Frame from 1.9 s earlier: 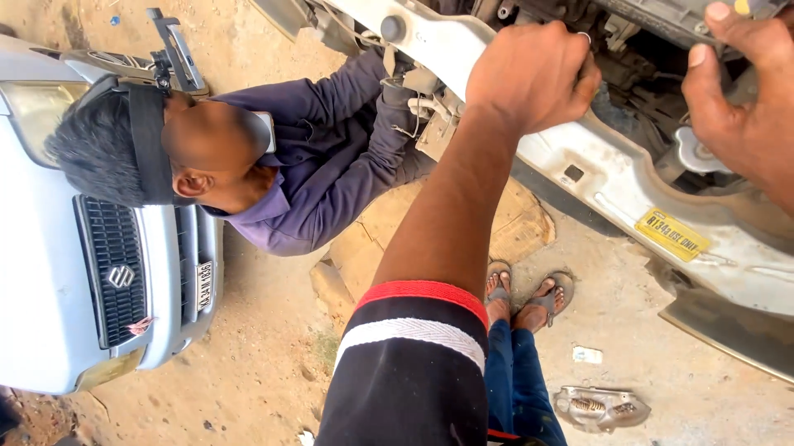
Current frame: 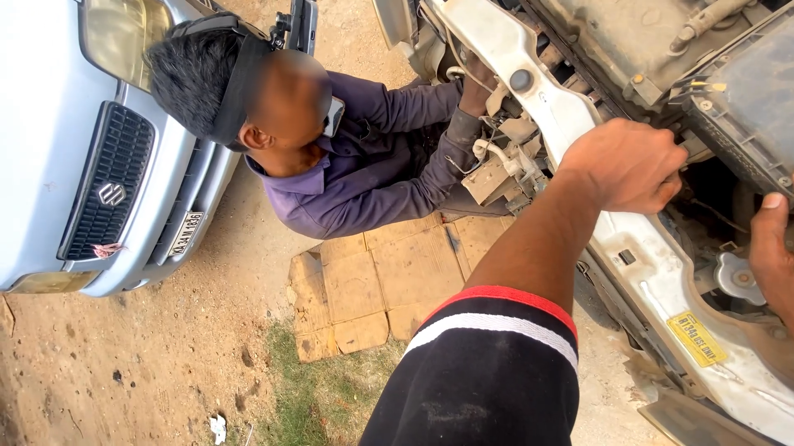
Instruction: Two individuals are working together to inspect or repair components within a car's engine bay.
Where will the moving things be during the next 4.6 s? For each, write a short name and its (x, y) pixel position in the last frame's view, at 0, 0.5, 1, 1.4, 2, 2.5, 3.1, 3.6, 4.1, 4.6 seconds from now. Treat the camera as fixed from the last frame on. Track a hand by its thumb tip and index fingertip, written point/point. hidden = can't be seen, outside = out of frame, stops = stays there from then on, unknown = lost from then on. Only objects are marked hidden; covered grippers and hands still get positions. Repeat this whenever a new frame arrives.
left hand: (674, 181)/(650, 173) (686, 187)/(666, 177) (684, 182)/(658, 177) (671, 192)/(642, 187) (676, 189)/(644, 184) (671, 188)/(641, 185) (671, 192)/(639, 187) (669, 192)/(636, 188) stops

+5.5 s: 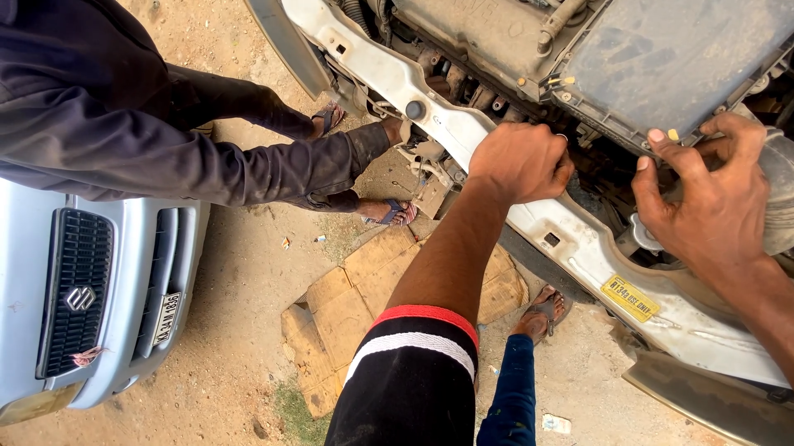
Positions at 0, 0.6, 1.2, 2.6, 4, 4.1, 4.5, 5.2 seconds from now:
left hand: (566, 164)/(540, 167) (566, 165)/(540, 165) (566, 165)/(541, 172) (571, 167)/(542, 173) (570, 165)/(541, 172) (566, 170)/(536, 177) (560, 152)/(541, 145) (573, 157)/(547, 163)
right hand: (650, 169)/(661, 138) (648, 169)/(661, 142) (649, 170)/(661, 139) (645, 180)/(655, 152) (648, 178)/(657, 150) (646, 179)/(655, 153) (637, 181)/(644, 152) (656, 180)/(668, 142)

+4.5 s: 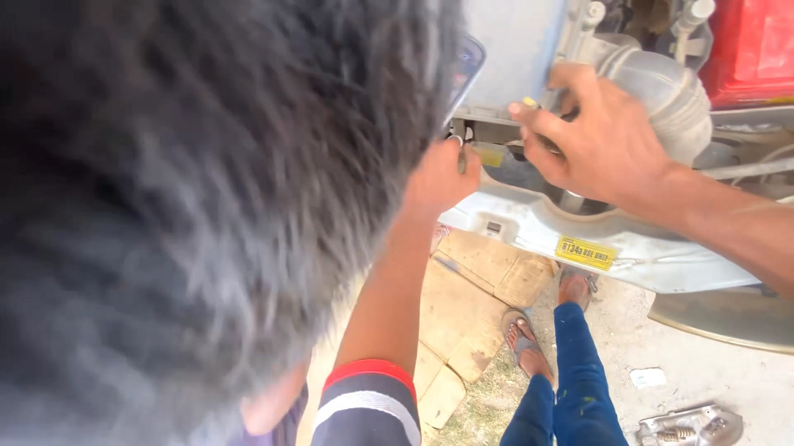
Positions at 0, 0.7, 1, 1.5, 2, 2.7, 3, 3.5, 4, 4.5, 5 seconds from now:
left hand: (464, 135)/(450, 134) (476, 136)/(458, 150) (476, 138)/(458, 149) (471, 140)/(452, 152) (467, 142)/(449, 146) (469, 138)/(453, 149) (469, 138)/(451, 149) (467, 136)/(452, 146) (467, 136)/(451, 136) (469, 138)/(451, 150) (467, 137)/(449, 149)
right hand: (530, 138)/(517, 113) (542, 133)/(527, 98) (543, 138)/(529, 102) (536, 136)/(522, 101) (533, 135)/(516, 99) stops

